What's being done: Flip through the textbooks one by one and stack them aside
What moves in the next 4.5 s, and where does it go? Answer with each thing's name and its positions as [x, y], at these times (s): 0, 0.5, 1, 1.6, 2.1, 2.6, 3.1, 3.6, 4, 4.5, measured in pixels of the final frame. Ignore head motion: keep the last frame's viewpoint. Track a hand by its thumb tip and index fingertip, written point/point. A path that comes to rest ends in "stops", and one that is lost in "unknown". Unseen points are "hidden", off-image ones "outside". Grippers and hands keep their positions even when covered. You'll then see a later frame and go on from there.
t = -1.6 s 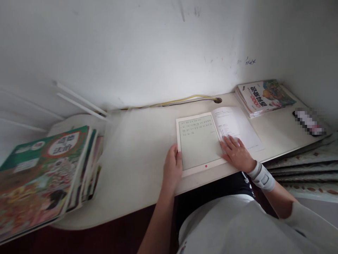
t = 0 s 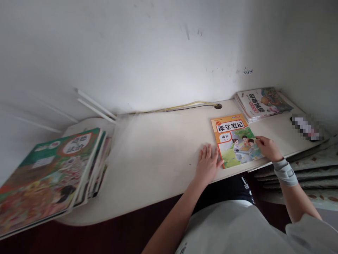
orange Chinese notes textbook: [236, 140] [235, 140] [234, 141] [230, 142] [227, 141] [226, 143] stops
clear plastic book cover: [214, 144] [214, 144] [192, 150] stops
right hand: [257, 141]/[254, 138] [250, 141]/[253, 135] [217, 153]/[214, 134] [202, 156]/[201, 143] [201, 158]/[200, 146] [203, 135]/[202, 120] [207, 138]/[209, 129] [195, 139]/[195, 131] [194, 143]/[195, 131] [196, 145]/[195, 134]

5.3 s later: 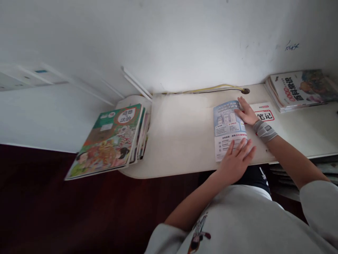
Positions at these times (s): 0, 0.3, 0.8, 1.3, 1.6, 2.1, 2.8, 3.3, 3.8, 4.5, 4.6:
orange Chinese notes textbook: [249, 133] [247, 133] [245, 133] [245, 133] [245, 132] [245, 132] [245, 133] [244, 132] stops
left hand: [248, 162]/[253, 148] [244, 157]/[248, 146] [236, 158]/[241, 148] [234, 157]/[239, 147] [235, 155]/[240, 144] [234, 155]/[240, 144] [233, 155]/[239, 145] [200, 149]/[189, 138] [195, 147]/[185, 140] [199, 152]/[199, 153] [201, 152]/[201, 154]
right hand: [235, 108]/[238, 98] [231, 116]/[233, 103] [228, 123]/[228, 109] [227, 121]/[228, 108] [228, 118]/[232, 105] [228, 119]/[231, 106] [227, 125]/[228, 110] [228, 140]/[227, 122] [230, 159]/[225, 151] [232, 162]/[224, 159] [232, 164]/[224, 161]

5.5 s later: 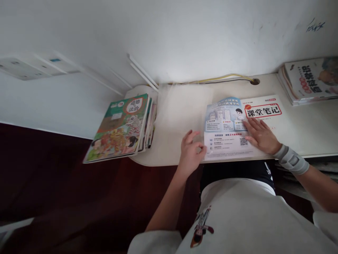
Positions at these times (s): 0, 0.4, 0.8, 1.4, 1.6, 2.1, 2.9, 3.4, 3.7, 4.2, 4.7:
orange Chinese notes textbook: [247, 128] [247, 129] [248, 130] [248, 130] [248, 130] [248, 130] [270, 121] [262, 128] [253, 135] [252, 133] [246, 128]
clear plastic book cover: [211, 134] [211, 136] [209, 137] [209, 135] [209, 136] [210, 136] [270, 121] [262, 128] [253, 133] [253, 130] [246, 126]
left hand: [204, 146]/[203, 151] [203, 150]/[202, 148] [204, 133]/[204, 137] [207, 114]/[205, 116] [203, 116]/[201, 118] [188, 127]/[187, 129] [284, 122]/[279, 102] [240, 108]/[236, 103] [229, 114]/[222, 118] [232, 103]/[231, 106] [231, 108]/[228, 98]
right hand: [245, 137]/[244, 121] [233, 126]/[234, 112] [234, 128]/[235, 113] [232, 115]/[233, 103] [232, 116]/[233, 103] [232, 116]/[232, 106] [330, 134]/[303, 114] [292, 128]/[287, 121] [275, 115]/[279, 105] [283, 114]/[283, 114] [265, 102]/[265, 101]

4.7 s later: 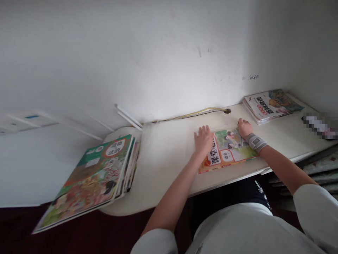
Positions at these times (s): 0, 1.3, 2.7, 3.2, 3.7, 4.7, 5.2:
orange Chinese notes textbook: [228, 150] [225, 150] [220, 150] [221, 149] [219, 148] [220, 146] [223, 148]
clear plastic book cover: [228, 147] [225, 148] [220, 148] [221, 148] [219, 147] [220, 146] [223, 148]
left hand: [211, 135]/[207, 127] [222, 140]/[220, 132] [196, 136]/[190, 132] [199, 137]/[197, 129] [199, 137]/[198, 134] [197, 134]/[198, 135] [199, 136]/[198, 143]
right hand: [239, 125]/[239, 123] [218, 133]/[217, 134] [228, 135]/[226, 129] [221, 131]/[221, 123] [236, 123]/[236, 127] [244, 118]/[241, 120] [239, 123]/[243, 129]

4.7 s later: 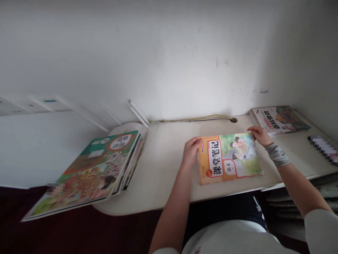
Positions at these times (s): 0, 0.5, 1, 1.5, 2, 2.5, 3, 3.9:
orange Chinese notes textbook: [229, 157] [229, 159] [230, 161] [252, 174] [282, 132] [278, 126] [274, 120] [274, 120]
clear plastic book cover: [229, 157] [229, 159] [230, 161] [252, 174] [282, 132] [278, 126] [274, 120] [274, 120]
left hand: [204, 140]/[204, 141] [204, 142]/[202, 148] [204, 143]/[206, 144] [222, 154]/[223, 159] [221, 152]/[224, 151] [221, 151]/[223, 151] [218, 148]/[221, 146] [210, 134]/[214, 132]
right hand: [251, 130]/[248, 131] [245, 135]/[248, 141] [247, 138]/[250, 140] [285, 187]/[285, 191] [311, 141]/[313, 144] unknown

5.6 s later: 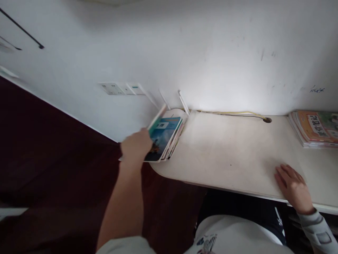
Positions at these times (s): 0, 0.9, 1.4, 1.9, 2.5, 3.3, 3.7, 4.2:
green illustrated textbook: [154, 123] [224, 146] [229, 147] [230, 146] [235, 146] stops
clear plastic book cover: [248, 157] [248, 157] [248, 157] [248, 157] [248, 157] [248, 157] [274, 151] [273, 152]
left hand: [145, 137]/[145, 138] [209, 148]/[211, 146] [220, 159]/[209, 149] [221, 160]/[214, 147] [264, 164]/[271, 162] [260, 165]/[267, 164] stops
right hand: [277, 177]/[276, 169] [277, 175]/[276, 169] [277, 175]/[276, 169] [278, 175]/[277, 169] [283, 172]/[282, 163] [280, 170]/[280, 162] [285, 168]/[280, 167] [284, 170]/[278, 165]

